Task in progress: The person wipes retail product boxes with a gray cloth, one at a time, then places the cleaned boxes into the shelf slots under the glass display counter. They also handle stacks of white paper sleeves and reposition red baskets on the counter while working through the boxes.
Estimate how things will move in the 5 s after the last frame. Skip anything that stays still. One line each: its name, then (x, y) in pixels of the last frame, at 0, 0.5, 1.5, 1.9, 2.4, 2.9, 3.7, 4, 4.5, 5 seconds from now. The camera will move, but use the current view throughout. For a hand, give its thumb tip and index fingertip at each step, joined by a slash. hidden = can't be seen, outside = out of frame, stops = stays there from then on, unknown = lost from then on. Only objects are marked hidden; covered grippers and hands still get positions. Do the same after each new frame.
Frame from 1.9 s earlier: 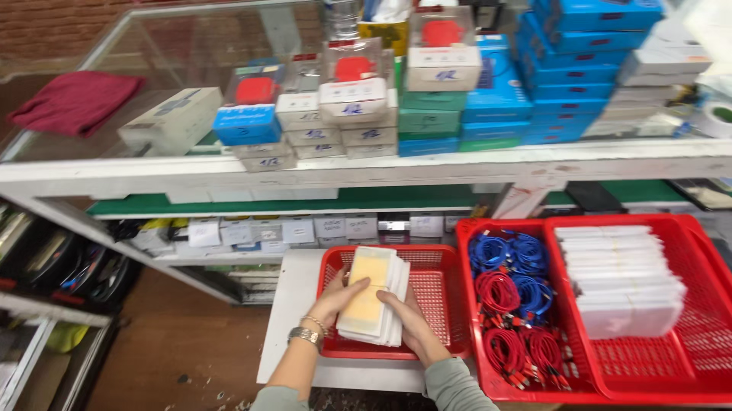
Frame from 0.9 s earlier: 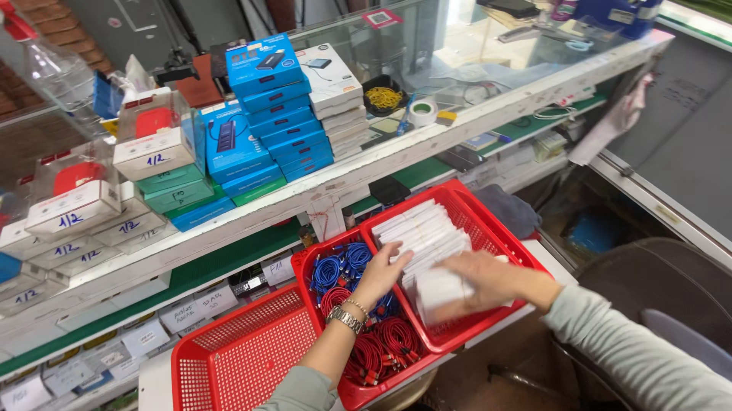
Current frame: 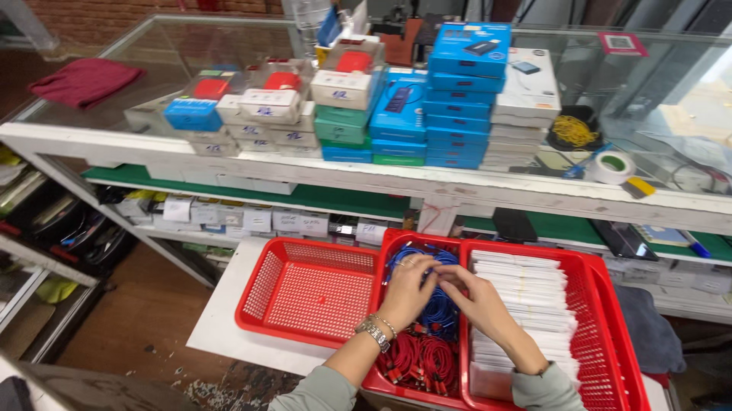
empty red basket: (311, 292) (311, 292) (299, 288) (125, 205) (89, 113) (116, 91) stops
white product box: (272, 187) (272, 187) (272, 187) (272, 187) (272, 187) (272, 187) (272, 187) (272, 187) (276, 199) (280, 212)
left hand: (434, 276)/(435, 266) (289, 276)/(271, 239) (190, 220)/(224, 230) (111, 265)/(89, 251) (61, 172)/(41, 150) (219, 209)/(227, 202) (247, 248)/(256, 247) (230, 212)/(231, 202) (237, 192)/(231, 182) (247, 187)/(232, 167)
right hand: (443, 285)/(438, 269) (321, 287)/(324, 268) (388, 275)/(386, 269) (247, 211)/(247, 205) (143, 160)/(171, 152) (280, 248)/(280, 243) (272, 247)/(268, 248) (276, 208)/(278, 208) (277, 176)/(290, 176) (287, 218)/(304, 216)

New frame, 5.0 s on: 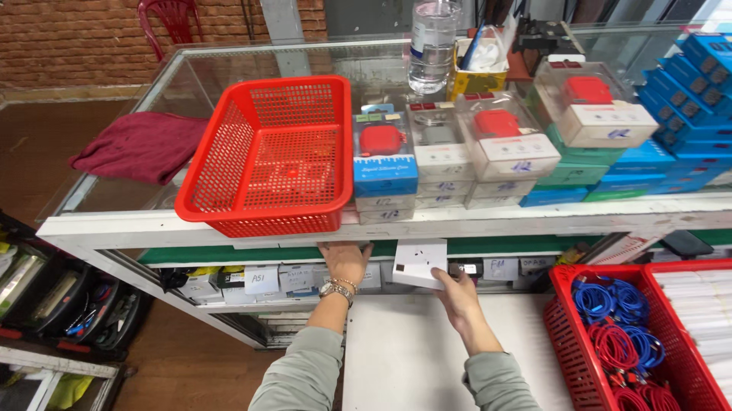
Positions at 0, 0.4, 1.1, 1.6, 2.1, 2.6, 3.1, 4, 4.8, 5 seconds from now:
white product box: (419, 263) (460, 304) (487, 375) (494, 382) stops
white product box: (347, 243) (379, 260) (504, 361) (484, 337) (485, 358) stops
white box with round sticker: (297, 243) (297, 243) (297, 243) (297, 243) (297, 243) (318, 251) (332, 247) (430, 292) (485, 339) (487, 347)
white product box: (254, 243) (254, 243) (254, 243) (254, 243) (254, 243) (270, 251) (283, 248) (343, 263) (372, 261) (464, 313)
left hand: (378, 239)/(351, 219) (396, 275)/(360, 243) (505, 393)/(467, 335) (371, 299)/(352, 280) (263, 244)/(223, 238) (264, 233)/(249, 235) (296, 226)/(278, 210) (360, 275)/(320, 244) (375, 264)/(343, 237) (467, 337)/(437, 287)
right hand: (435, 269)/(438, 261) (475, 315)/(469, 307) (502, 344)/(518, 338) (447, 349)/(462, 303) (327, 256)/(341, 230) (321, 233)/(335, 227) (319, 246)/(337, 221) (423, 323)/(448, 285) (475, 351)/(508, 324) (518, 326)/(522, 308)

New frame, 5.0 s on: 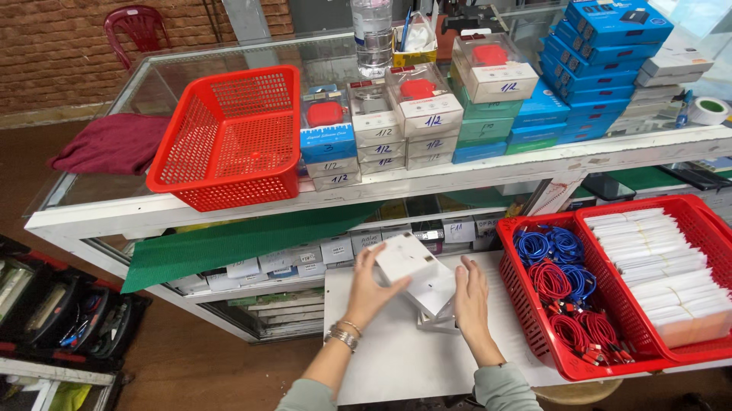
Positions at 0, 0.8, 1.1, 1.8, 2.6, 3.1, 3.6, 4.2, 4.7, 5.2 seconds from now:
white product box: (404, 259) (442, 271) stops
green shelf mat: (252, 243) (258, 231) (263, 230) (305, 222) (317, 230) (328, 234) (318, 238) (313, 227) stops
left hand: (410, 282)/(384, 244) (216, 240)/(212, 237) (199, 235)/(205, 237) (240, 219)/(229, 216) (203, 228)/(188, 224) (237, 226)/(216, 217) (365, 240)/(356, 218) (534, 235)/(529, 224) (565, 247)/(560, 241) outside
right hand: (457, 270)/(463, 257) (400, 235)/(387, 202) (379, 220)/(359, 197) (352, 222)/(354, 204) (376, 217)/(391, 196) (367, 220)/(382, 198) (428, 233)/(433, 220) (534, 226)/(527, 213) (610, 246)/(605, 236) outside

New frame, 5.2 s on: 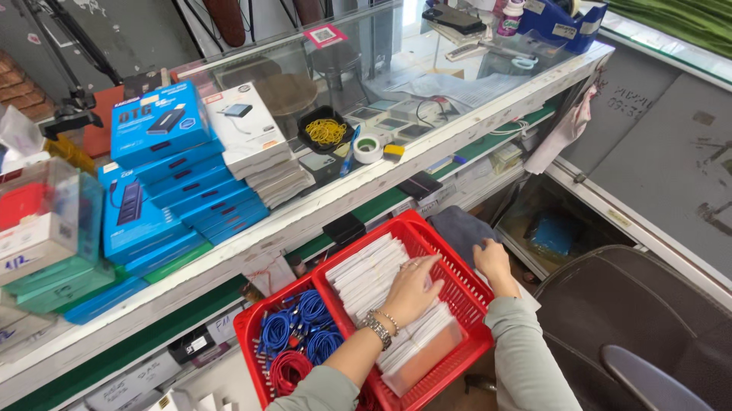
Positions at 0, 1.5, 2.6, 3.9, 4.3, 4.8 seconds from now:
white product box: (174, 403) outside outside outside outside outside
gray cloth: (462, 232) (224, 392) outside outside outside outside
left hand: (441, 282)/(438, 255) (166, 407)/(121, 404) outside outside outside outside
right hand: (469, 238)/(481, 229) (256, 356)/(262, 334) outside outside/(169, 401) outside outside/(182, 401)

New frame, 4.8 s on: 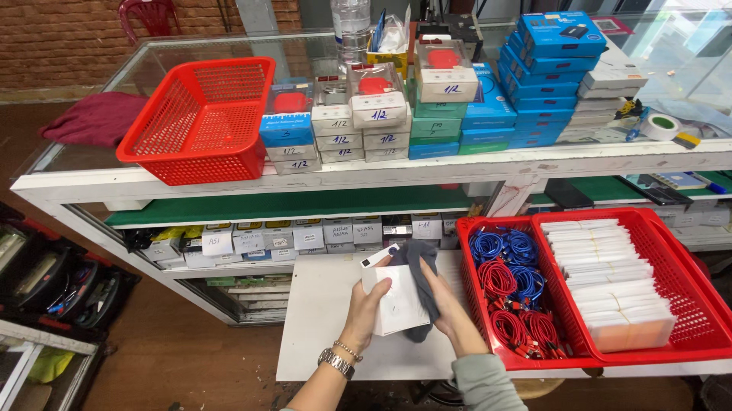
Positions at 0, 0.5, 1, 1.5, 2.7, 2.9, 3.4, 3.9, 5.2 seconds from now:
white box with round sticker: (377, 257) (377, 257) (377, 257) (377, 257) (377, 257) (377, 257) (377, 257) (377, 257) (390, 283)
white product box: (396, 298) (375, 271) (375, 268) (377, 274) (283, 262) (249, 240) (229, 205) stops
gray cloth: (421, 280) (394, 294) (407, 270) (395, 276) (404, 293) (404, 293) (404, 293) (404, 293) (418, 276)
left hand: (390, 279)/(389, 259) (357, 262)/(381, 261) (392, 281)/(342, 232) (379, 288)/(377, 247) (259, 262)/(262, 267) (229, 238)/(226, 248) (211, 190)/(202, 194) (297, 223)/(277, 204) (387, 273)/(386, 269)
right hand: (420, 260)/(411, 259) (383, 298)/(396, 276) (403, 244)/(412, 235) (387, 241)/(389, 239) (328, 275)/(336, 242) (262, 265)/(272, 231) (227, 212)/(244, 187) (321, 250)/(325, 228) (417, 249)/(430, 230)

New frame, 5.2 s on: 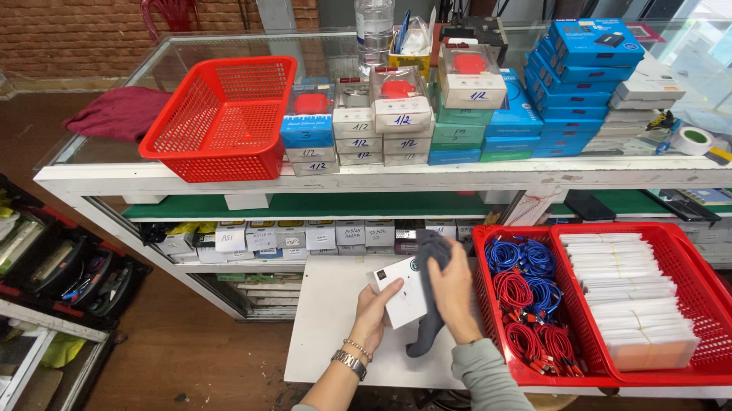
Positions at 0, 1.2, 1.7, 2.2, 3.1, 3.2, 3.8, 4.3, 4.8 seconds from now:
white box with round sticker: (403, 291) (380, 264) (393, 259) (371, 271) (391, 275) (388, 283) (355, 311) (334, 249) (299, 202)
gray cloth: (432, 285) (420, 274) (409, 279) (410, 280) (420, 289) (411, 284) (449, 316) (457, 298) (457, 298)
left hand: (399, 280)/(398, 276) (370, 252)/(369, 246) (376, 256)/(373, 256) (353, 250)/(367, 239) (391, 263)/(360, 231) (377, 259)/(370, 254) (360, 294)/(355, 262) (300, 245)/(284, 228) (245, 195)/(236, 185)
right hand: (432, 257)/(445, 238) (417, 268)/(421, 250) (403, 282)/(418, 251) (411, 259)/(409, 253) (422, 279)/(418, 265) (411, 288)/(411, 265) (417, 308)/(430, 279) (345, 243)/(355, 236) (304, 169)/(311, 172)

